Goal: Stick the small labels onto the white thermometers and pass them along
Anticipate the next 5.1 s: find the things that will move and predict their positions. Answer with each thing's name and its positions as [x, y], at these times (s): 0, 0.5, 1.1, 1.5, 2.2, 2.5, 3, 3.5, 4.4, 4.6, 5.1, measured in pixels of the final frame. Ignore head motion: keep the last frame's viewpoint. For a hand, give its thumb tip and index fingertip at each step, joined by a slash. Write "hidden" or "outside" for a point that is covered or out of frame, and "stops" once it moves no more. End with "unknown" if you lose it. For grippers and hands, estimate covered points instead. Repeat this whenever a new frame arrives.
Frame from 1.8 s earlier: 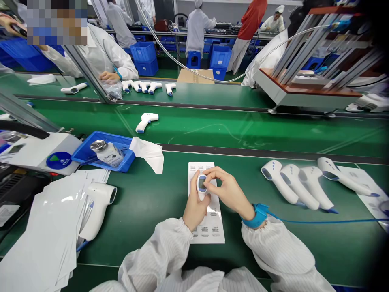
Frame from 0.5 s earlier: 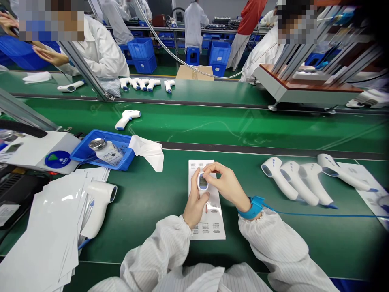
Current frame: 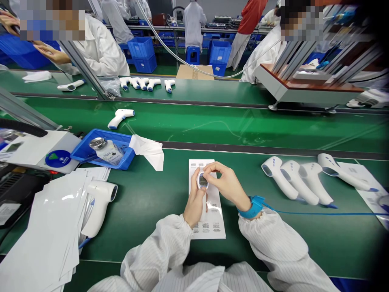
left hand: [204, 184]/[197, 169] [208, 195]/[198, 169] [208, 194]/[199, 169] [209, 194]/[198, 168] [209, 198]/[197, 168] stops
right hand: [205, 175]/[205, 176] [205, 174]/[206, 177] [205, 174]/[206, 177] [205, 186]/[208, 186] [202, 178]/[208, 174] [202, 177]/[208, 174] [203, 176]/[209, 174] [203, 177]/[209, 175] [204, 187]/[204, 181] [204, 182]/[204, 177] [205, 180]/[204, 176]

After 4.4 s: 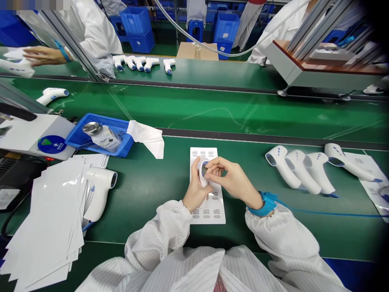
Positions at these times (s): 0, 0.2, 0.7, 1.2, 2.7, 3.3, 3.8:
white infrared thermometer: [203, 174] [204, 174] [204, 173] [205, 173] [205, 174] [209, 175] [210, 193]
left hand: [215, 188]/[200, 156] [213, 189]/[200, 157] [212, 186]/[203, 155] [212, 186]/[203, 155] [208, 174]/[202, 157] [214, 184]/[198, 154] [216, 191]/[198, 156]
right hand: [206, 175]/[207, 169] [207, 170]/[206, 166] [207, 168]/[207, 164] [208, 168]/[207, 162] [210, 155]/[212, 151] [202, 172]/[203, 158] [216, 168]/[204, 162]

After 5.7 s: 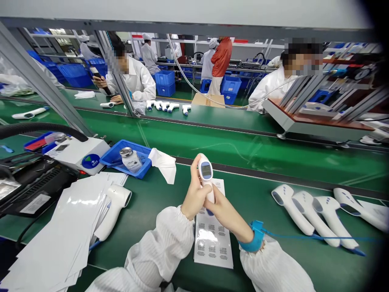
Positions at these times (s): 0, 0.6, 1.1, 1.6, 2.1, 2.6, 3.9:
white infrared thermometer: [207, 178] [214, 143] stops
white infrared thermometer: [114, 209] [117, 198] [126, 199] [210, 209] stops
right hand: [201, 195]/[200, 182] [223, 176]/[225, 169] [214, 186]/[214, 177] [215, 201]/[215, 197] [218, 195]/[218, 198] [215, 199]/[216, 196] [214, 196]/[218, 192]

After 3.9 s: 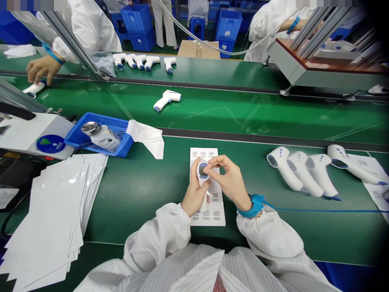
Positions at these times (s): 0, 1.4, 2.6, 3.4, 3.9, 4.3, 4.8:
left hand: [212, 178]/[198, 157] [212, 190]/[200, 158] [212, 190]/[199, 158] [212, 190]/[199, 158] [209, 182]/[198, 159] [204, 174]/[197, 159] [204, 175]/[197, 159]

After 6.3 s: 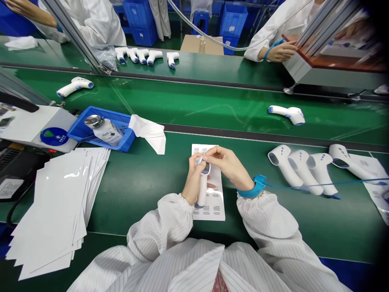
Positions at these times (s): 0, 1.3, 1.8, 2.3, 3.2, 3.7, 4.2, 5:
white infrared thermometer: [202, 178] hidden hidden hidden hidden hidden [174, 108] [166, 84]
white infrared thermometer: [288, 114] [288, 114] [288, 114] [288, 114] [288, 114] [288, 114] [288, 114] [194, 172]
left hand: [205, 161]/[203, 156] [200, 157]/[198, 150] [207, 168]/[197, 148] [213, 185]/[199, 150] [212, 191]/[201, 153] [206, 178]/[191, 148] [188, 153]/[175, 137] [206, 167]/[193, 144]
right hand: [203, 156]/[206, 158] [209, 167]/[214, 157] [213, 165]/[217, 157] [211, 161]/[211, 153] [199, 166]/[198, 158] [200, 160]/[192, 149] [182, 133]/[185, 121] [210, 154]/[207, 146]

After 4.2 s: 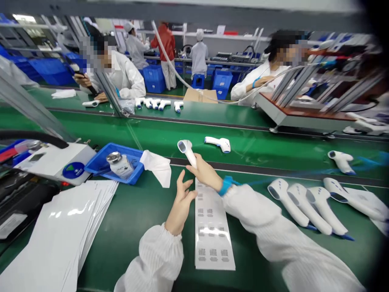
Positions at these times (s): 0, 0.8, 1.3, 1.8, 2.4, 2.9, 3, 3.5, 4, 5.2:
white infrared thermometer: [188, 152] [184, 137] stops
white infrared thermometer: [219, 144] [204, 207] [206, 199] [205, 197] [206, 196] [207, 195] [207, 195] [207, 196] [208, 196] [207, 199]
small clear label: hidden [216, 185] [216, 182] [215, 198] [207, 185] stops
left hand: [195, 187]/[183, 171] [212, 201]/[198, 177] [211, 191]/[200, 175] [210, 192]/[200, 175] [213, 193]/[202, 175] [213, 195]/[203, 175] [212, 195]/[203, 175] [212, 195]/[203, 176] [208, 189]/[202, 175] [209, 193]/[203, 176]
right hand: [188, 167]/[191, 157] [214, 188]/[211, 180] [217, 180]/[215, 181] [220, 197]/[219, 201] [210, 184]/[210, 186] [210, 181]/[210, 183] [210, 181]/[210, 182] [210, 181]/[209, 182] [210, 181]/[209, 182] [204, 187]/[204, 178]

